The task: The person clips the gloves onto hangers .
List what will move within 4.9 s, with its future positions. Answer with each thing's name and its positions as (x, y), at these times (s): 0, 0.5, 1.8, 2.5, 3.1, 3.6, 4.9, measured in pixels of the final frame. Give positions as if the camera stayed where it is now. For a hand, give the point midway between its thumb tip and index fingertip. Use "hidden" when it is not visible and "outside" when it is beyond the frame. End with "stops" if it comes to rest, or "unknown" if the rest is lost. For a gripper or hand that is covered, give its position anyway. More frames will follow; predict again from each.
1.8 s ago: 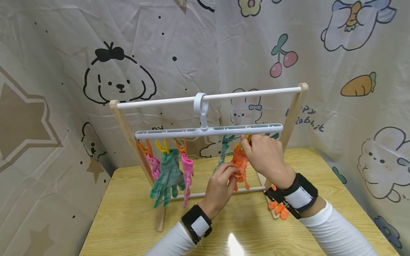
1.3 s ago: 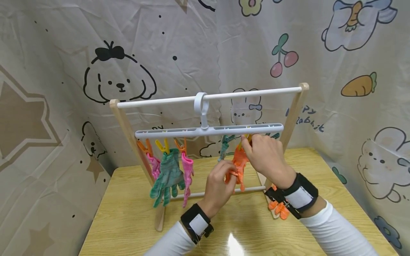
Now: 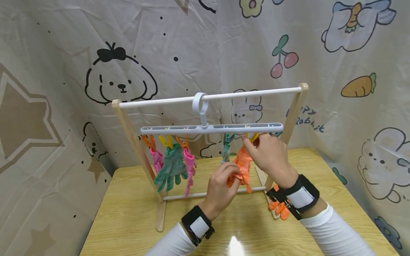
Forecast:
orange glove: (242, 166) (242, 169) (243, 165) (229, 138) stops
left hand: (234, 173) (236, 178) (238, 185) (234, 190) (231, 193) (231, 200) (236, 206)
right hand: (244, 144) (242, 145) (241, 166) (243, 176) (244, 184) (244, 193) (256, 202)

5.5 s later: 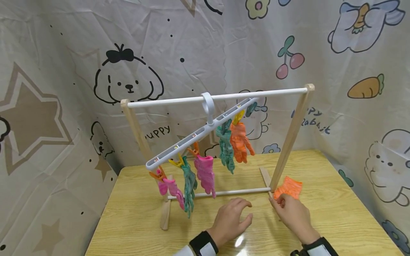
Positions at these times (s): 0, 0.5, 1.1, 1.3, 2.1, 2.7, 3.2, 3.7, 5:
orange glove: (288, 193) (288, 193) (286, 196) (285, 196) (286, 197) (286, 198) (285, 198) (282, 199) (274, 191)
left hand: (246, 207) (252, 208) (255, 210) (255, 211) (256, 212) (259, 211) (257, 207) (257, 205) (252, 188)
right hand: (267, 200) (275, 196) (277, 190) (277, 194) (282, 199) (283, 199) (281, 200) (278, 196) (269, 191)

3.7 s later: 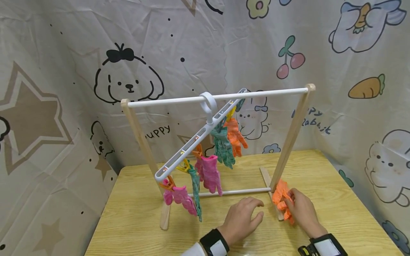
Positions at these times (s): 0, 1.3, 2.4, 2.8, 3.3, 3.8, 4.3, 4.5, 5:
orange glove: (283, 199) (275, 191) (271, 192) (269, 191) (268, 192) stops
left hand: (257, 205) (252, 188) (254, 149) (248, 131) (236, 115) (231, 115) (240, 122) stops
right hand: (278, 196) (269, 191) (268, 190) (266, 190) (265, 191) stops

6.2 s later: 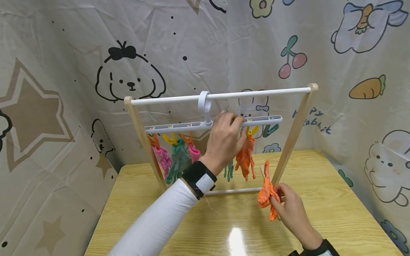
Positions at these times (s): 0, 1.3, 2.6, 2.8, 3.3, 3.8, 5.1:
orange glove: (268, 193) (273, 197) (271, 191) (271, 191) (270, 190) (271, 189) (272, 182)
left hand: (238, 125) (268, 157) (268, 140) (269, 143) (270, 149) (267, 149) (264, 149)

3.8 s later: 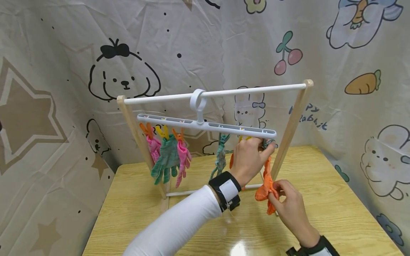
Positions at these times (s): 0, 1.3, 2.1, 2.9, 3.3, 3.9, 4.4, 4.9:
orange glove: (267, 186) (269, 179) stops
right hand: (264, 188) (266, 183) (266, 179) stops

